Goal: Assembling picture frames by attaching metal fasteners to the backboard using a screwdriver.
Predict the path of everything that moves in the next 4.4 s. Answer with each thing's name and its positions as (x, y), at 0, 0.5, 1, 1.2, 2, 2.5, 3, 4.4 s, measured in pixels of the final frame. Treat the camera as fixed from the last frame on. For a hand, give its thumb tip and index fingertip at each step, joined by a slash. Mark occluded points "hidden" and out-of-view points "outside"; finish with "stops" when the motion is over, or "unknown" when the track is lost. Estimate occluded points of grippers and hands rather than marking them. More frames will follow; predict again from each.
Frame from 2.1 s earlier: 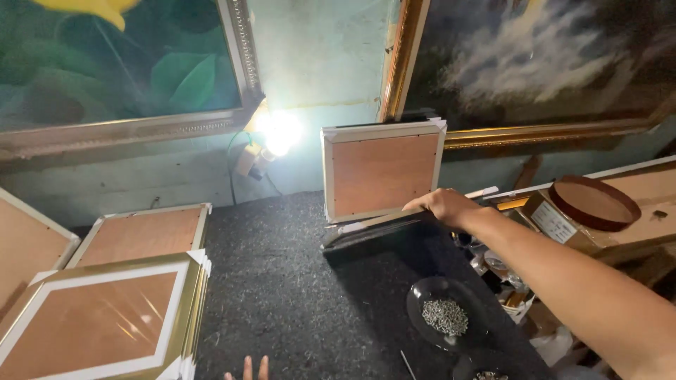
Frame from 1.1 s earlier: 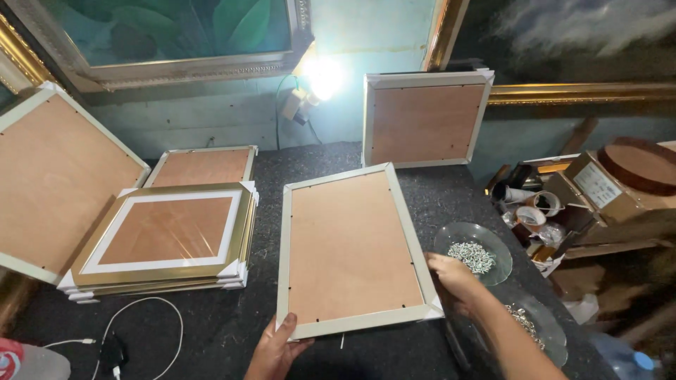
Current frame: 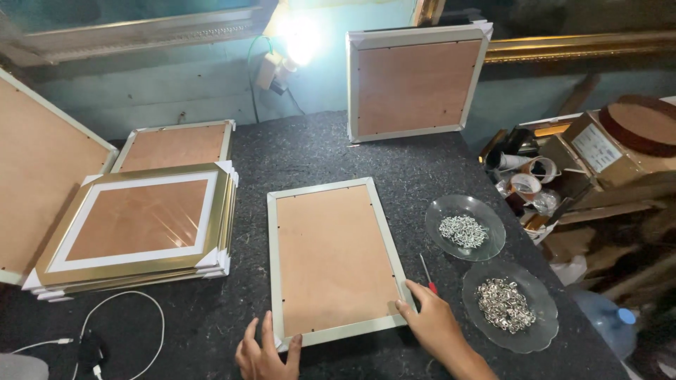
small metal ring hanger: hidden hidden hidden (508, 287) hidden hidden (386, 297) (389, 298)
small silver screw: hidden hidden hidden hidden hidden (468, 244) (411, 299) (392, 297)
left hand: (298, 334)/(268, 314) (371, 335)/(357, 304) (483, 314)/(483, 291) (509, 297)/(510, 287) (445, 299)/(442, 303) (435, 308)/(427, 319) (387, 301)/(384, 299) (390, 301)/(388, 302)
right hand: (400, 303)/(406, 282) (494, 303)/(496, 286) (516, 298)/(507, 289) (510, 294)/(499, 274) (478, 232)/(482, 234) (467, 239)/(466, 241) (415, 297)/(407, 286) (397, 301)/(391, 296)

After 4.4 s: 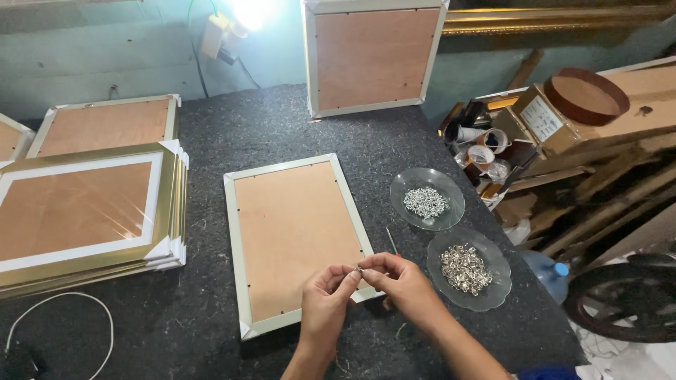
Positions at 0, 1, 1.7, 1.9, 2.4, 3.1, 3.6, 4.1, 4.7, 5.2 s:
screwdriver with red collar: (393, 243) (401, 262) (405, 253) (404, 253) (404, 252) (404, 252) (400, 255) (395, 257) (411, 252) (409, 254)
small metal ring hanger: (357, 270) (355, 267) (364, 233) stops
small silver screw: (360, 269) (356, 266) (366, 232) stops
left hand: (358, 273)/(356, 274) (353, 268)/(352, 272) (363, 235)/(364, 235) (362, 234)/(364, 234) (362, 234)/(364, 234) (363, 235)/(365, 234) (359, 239)/(365, 236) (360, 238)/(365, 233) (361, 237)/(360, 228) (360, 237)/(363, 239)
right hand: (365, 273)/(359, 268) (399, 304)/(408, 273) (423, 264)/(414, 254) (419, 261)/(411, 252) (420, 263)/(412, 251) (420, 261)/(411, 251) (415, 268)/(407, 253) (404, 267)/(401, 251) (413, 261)/(412, 227) (418, 263)/(403, 244)

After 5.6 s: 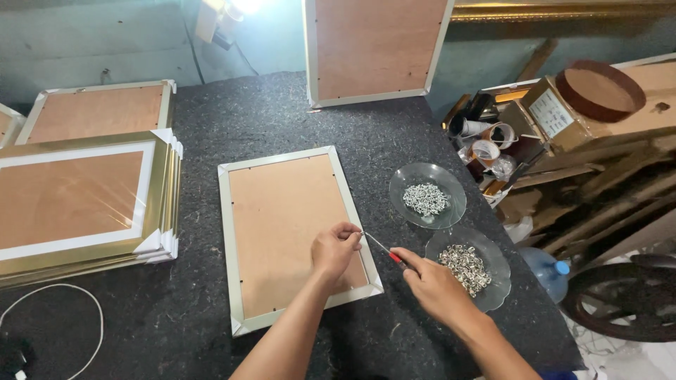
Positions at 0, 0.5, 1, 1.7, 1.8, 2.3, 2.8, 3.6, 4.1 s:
screwdriver with red collar: (398, 261) (396, 258) (383, 224) (376, 220) (377, 219) (372, 220) (370, 220) (374, 220) (379, 217)
left hand: (356, 235)/(360, 235) (358, 234)/(361, 234) (355, 237)/(359, 234) (359, 241)/(355, 238) (365, 253)/(357, 238) (361, 261)/(359, 235) stops
right hand: (408, 270)/(392, 250) (405, 268)/(393, 248) (397, 230)/(387, 218) (371, 200)/(396, 198) (369, 201)/(396, 199) (366, 200)/(385, 207) (373, 208)/(379, 223) (362, 200)/(388, 203) (374, 193)/(400, 197)

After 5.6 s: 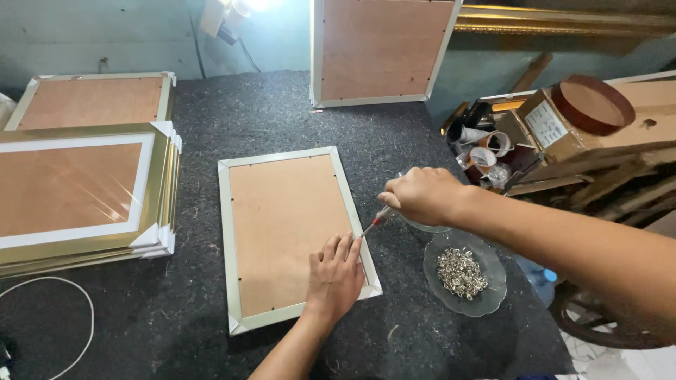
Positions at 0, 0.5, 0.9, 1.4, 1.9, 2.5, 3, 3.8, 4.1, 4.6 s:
right hand: (380, 196)/(397, 204) (385, 202)/(407, 204) (382, 193)/(400, 211) (371, 199)/(385, 208) (374, 218)/(372, 219) (374, 203)/(378, 210) (373, 218)/(372, 215) (372, 203)/(396, 206) (376, 218)/(368, 214) (380, 215)/(368, 219)

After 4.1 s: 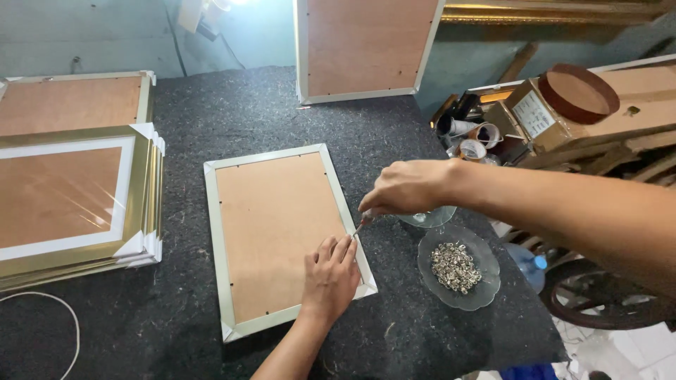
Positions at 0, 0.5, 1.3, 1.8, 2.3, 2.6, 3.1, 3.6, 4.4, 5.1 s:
screwdriver with red collar: (365, 220) (362, 220) (369, 216) (363, 224) (363, 226) (369, 220) (394, 266) (369, 253) stops
small metal ring hanger: hidden hidden hidden hidden hidden hidden hidden hidden (468, 242) (443, 222)
left hand: (354, 262)/(357, 240) (353, 264)/(354, 240) (352, 263)/(353, 242) (352, 264)/(353, 242) (354, 265)/(354, 245) (353, 266)/(353, 244) (355, 261)/(359, 237) (357, 276)/(366, 246) (471, 244)/(474, 238) (439, 222)/(439, 223)
right hand: (370, 216)/(362, 212) (373, 213)/(361, 218) (371, 203)/(379, 207) (368, 222)/(361, 223) (384, 207)/(371, 218) (370, 209)/(371, 215) (414, 273)/(401, 279) (431, 289)/(422, 277) (466, 247)/(456, 250) (439, 204)/(432, 195)

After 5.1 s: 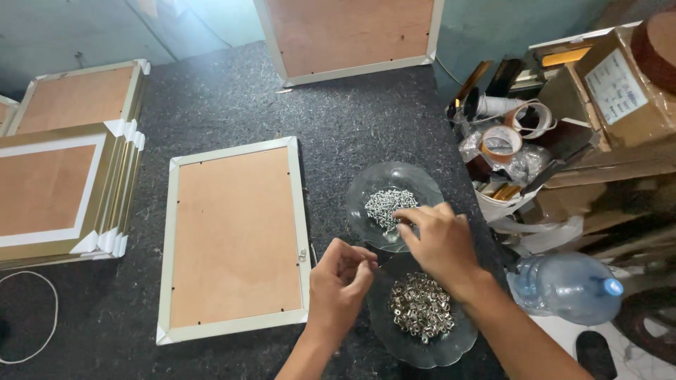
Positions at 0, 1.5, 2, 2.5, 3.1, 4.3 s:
small metal ring hanger: (374, 264) (238, 326) (232, 329) (225, 332) (219, 343) (220, 326)
small silver screw: hidden (257, 320) (229, 334) (214, 343) (214, 349) (239, 323)
left hand: (368, 263)/(367, 265) (230, 330)/(235, 321) (226, 335)/(238, 323) (218, 342)/(230, 321) (210, 356)/(231, 329) (214, 331)/(221, 326)
right hand: (399, 228)/(395, 214) (259, 331)/(257, 316) (229, 345)/(228, 336) (216, 351)/(211, 347) (221, 351)/(212, 353) (239, 327)/(243, 310)

